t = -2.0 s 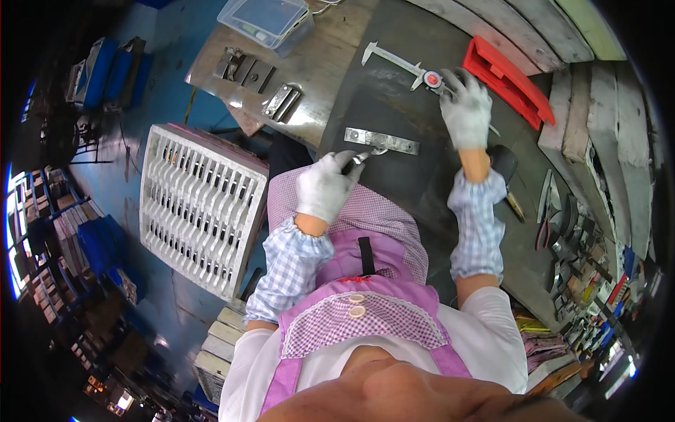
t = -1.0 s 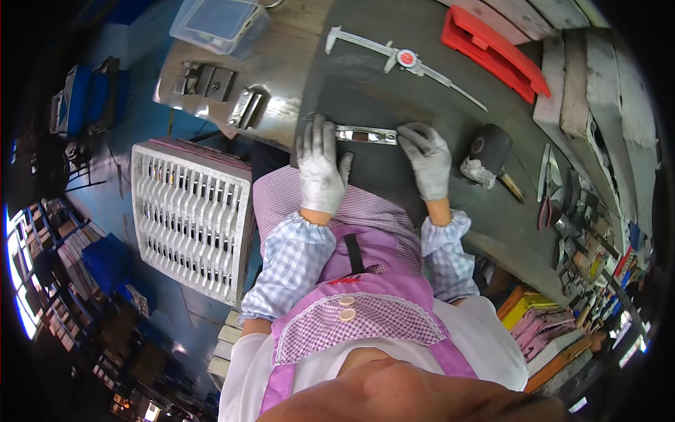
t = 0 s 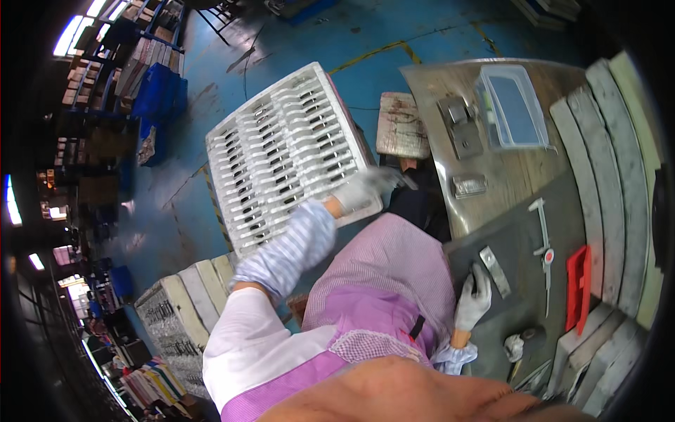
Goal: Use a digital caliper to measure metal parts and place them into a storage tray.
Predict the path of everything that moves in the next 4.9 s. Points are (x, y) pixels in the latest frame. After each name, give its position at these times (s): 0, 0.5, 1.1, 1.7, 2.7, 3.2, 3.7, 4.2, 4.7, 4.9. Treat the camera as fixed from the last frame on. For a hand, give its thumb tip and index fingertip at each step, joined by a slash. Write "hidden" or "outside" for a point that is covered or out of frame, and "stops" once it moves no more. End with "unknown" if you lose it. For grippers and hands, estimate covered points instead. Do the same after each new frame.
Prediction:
white foam slotted tray: (289, 158) (289, 158) (289, 158) (289, 158) (289, 158) (289, 158) (289, 158) (289, 158) (295, 162) (303, 162)
curved chrome handle: hidden hidden hidden (455, 267) (484, 267) (495, 268) (303, 99) hidden hidden hidden
left hand: (378, 188)/(388, 174) (305, 90)/(311, 86) (295, 87)/(296, 88) (437, 258)/(448, 246) (466, 269)/(483, 243) (478, 277)/(490, 251) (305, 108)/(311, 102) (301, 117)/(297, 104) (327, 235)/(335, 224) (351, 220)/(350, 208)
right hand: (471, 277)/(476, 265) (474, 287)/(479, 271) (466, 285)/(474, 269) (451, 269)/(458, 257) (490, 290)/(495, 286) (493, 287)/(504, 274) (472, 271)/(475, 257) (470, 272)/(473, 257) (470, 264)/(471, 246) (468, 261)/(467, 244)

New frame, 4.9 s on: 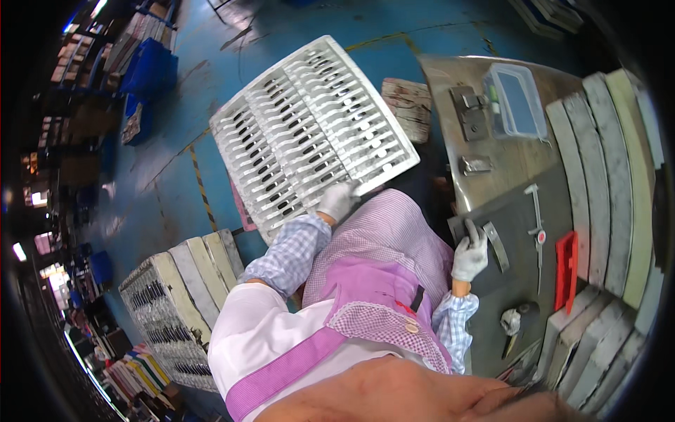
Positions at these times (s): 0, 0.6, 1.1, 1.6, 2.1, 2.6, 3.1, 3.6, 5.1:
curved chrome handle: hidden (328, 182) (496, 245) (490, 248) (483, 242) (383, 208) (337, 188) hidden hidden
curved chrome handle: hidden hidden hidden hidden hidden hidden hidden (328, 186) (490, 244)
left hand: (353, 197)/(352, 185) (340, 190)/(331, 181) (459, 235)/(467, 222) (471, 243)/(487, 223) (467, 242)/(483, 220) (378, 215)/(384, 204) (334, 191)/(338, 178) (328, 189)/(327, 182) (465, 228)/(476, 216)
right hand: (468, 238)/(469, 221) (457, 249)/(454, 237) (498, 252)/(497, 245) (500, 264)/(505, 258) (483, 268)/(495, 259) (469, 256)/(472, 244) (470, 251)/(471, 239) (467, 246)/(469, 235) (490, 251)/(494, 243)

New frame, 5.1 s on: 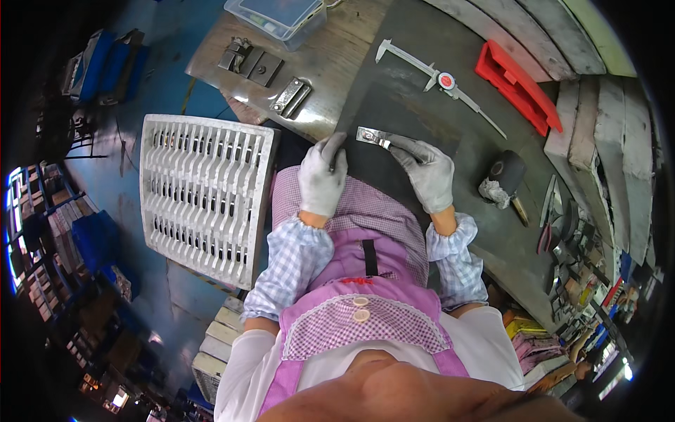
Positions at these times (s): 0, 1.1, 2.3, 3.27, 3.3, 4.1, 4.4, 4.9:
silver dial caliper: (444, 81) (444, 81) (442, 79) (413, 189) (413, 189) (460, 80) stops
curved chrome handle: (388, 142) (394, 141) (407, 144) (358, 174) (357, 173) (360, 151) (378, 172) (385, 139)
left hand: (347, 154)/(345, 133) (373, 155)/(365, 124) (393, 148)/(391, 137) (356, 159)/(375, 153) (355, 158)/(374, 152) (363, 151)/(355, 146) (379, 174)/(376, 161) (364, 158)/(360, 131)
right hand: (394, 150)/(394, 138) (422, 158)/(424, 146) (449, 96)/(462, 79) (422, 203)/(414, 169) (421, 203)/(414, 170) (460, 95)/(464, 76) (392, 170)/(393, 148) (400, 144)/(398, 137)

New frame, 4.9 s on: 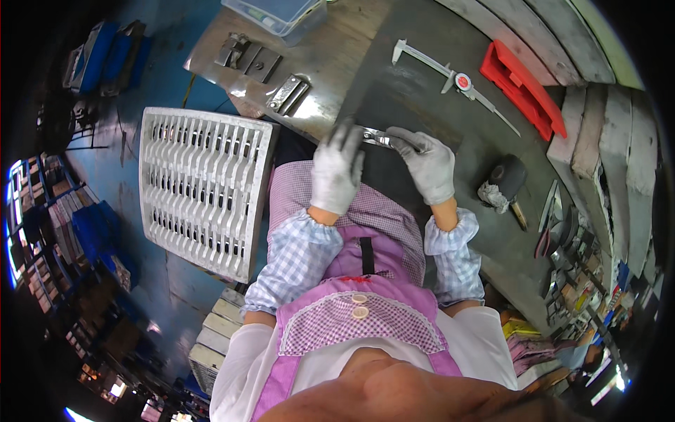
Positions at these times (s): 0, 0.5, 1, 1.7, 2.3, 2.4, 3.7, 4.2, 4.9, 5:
black rubber mallet: (504, 187) (504, 187) (491, 186) (500, 163) (492, 175) stops
curved chrome handle: hidden hidden hidden hidden hidden hidden (338, 190) (384, 140) (390, 143) (390, 142)
left hand: (362, 156)/(359, 129) (370, 156)/(361, 125) (373, 153)/(363, 122) (371, 156)/(363, 125) (372, 161)/(364, 126) (381, 165)/(373, 132) (324, 192)/(323, 177) (348, 149)/(343, 122) (367, 155)/(359, 125) (367, 156)/(360, 127)
right hand: (399, 143)/(398, 137) (420, 159)/(422, 148) (485, 191)/(482, 192) (467, 178)/(474, 163) (416, 162)/(423, 143) (412, 159)/(410, 139) (331, 195)/(330, 169) (391, 140)/(392, 134) (419, 159)/(419, 151) (418, 158)/(418, 150)

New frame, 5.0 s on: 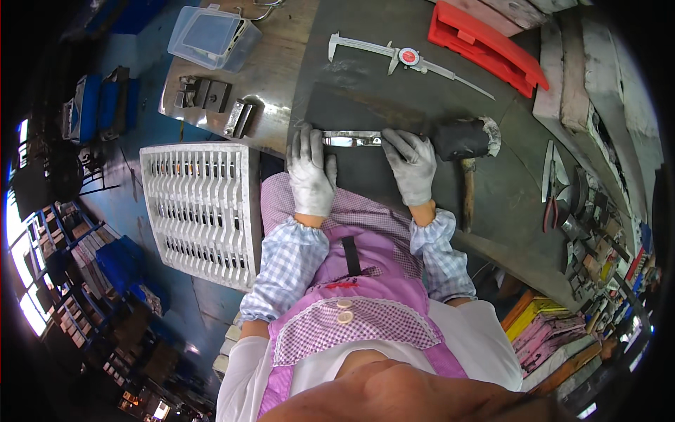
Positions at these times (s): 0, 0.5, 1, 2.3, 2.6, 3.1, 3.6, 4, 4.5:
curved chrome handle: (350, 138) (346, 159) (238, 211) hidden hidden hidden hidden hidden hidden
curved chrome handle: hidden hidden hidden (338, 137) (339, 138) (348, 138) (354, 147) (229, 214) hidden
left hand: (332, 157)/(317, 130) (343, 167)/(327, 140) (236, 214)/(233, 207) (313, 154)/(301, 134) (325, 157)/(306, 131) (335, 156)/(315, 128) (346, 162)/(336, 148) (226, 213)/(227, 212) (226, 212)/(225, 206)
right hand: (383, 148)/(381, 140) (358, 160)/(342, 148) (359, 149)/(343, 138) (343, 142)/(346, 134) (351, 141)/(350, 135) (380, 149)/(379, 135) (390, 137)/(383, 110) (386, 119)/(386, 105) (393, 113)/(392, 102)

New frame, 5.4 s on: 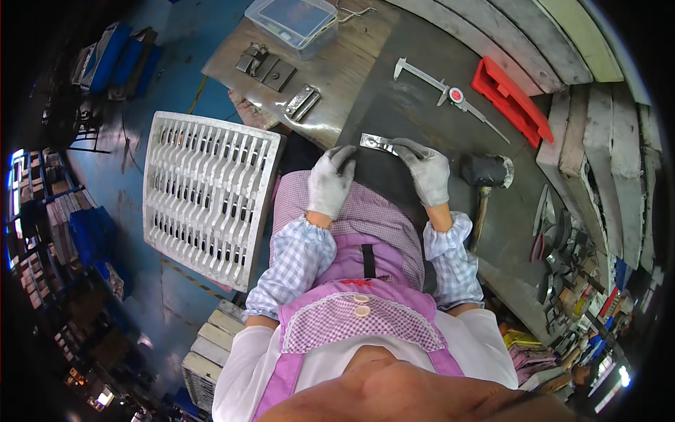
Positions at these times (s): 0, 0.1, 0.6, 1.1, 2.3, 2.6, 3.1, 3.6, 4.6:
curved chrome handle: hidden hidden hidden hidden hidden (271, 194) (388, 147) (395, 153) (210, 203)
left hand: (352, 162)/(350, 146) (352, 160)/(351, 142) (373, 164)/(365, 135) (376, 162)/(368, 133) (216, 202)/(213, 199) (270, 199)/(267, 191) (355, 158)/(354, 144) (374, 162)/(366, 133) (215, 201)/(214, 193)
right hand: (399, 149)/(395, 143) (396, 147)/(395, 143) (418, 157)/(417, 148) (414, 166)/(417, 148) (380, 166)/(368, 150) (349, 184)/(341, 171) (394, 149)/(394, 144) (421, 161)/(423, 150) (390, 157)/(385, 143)

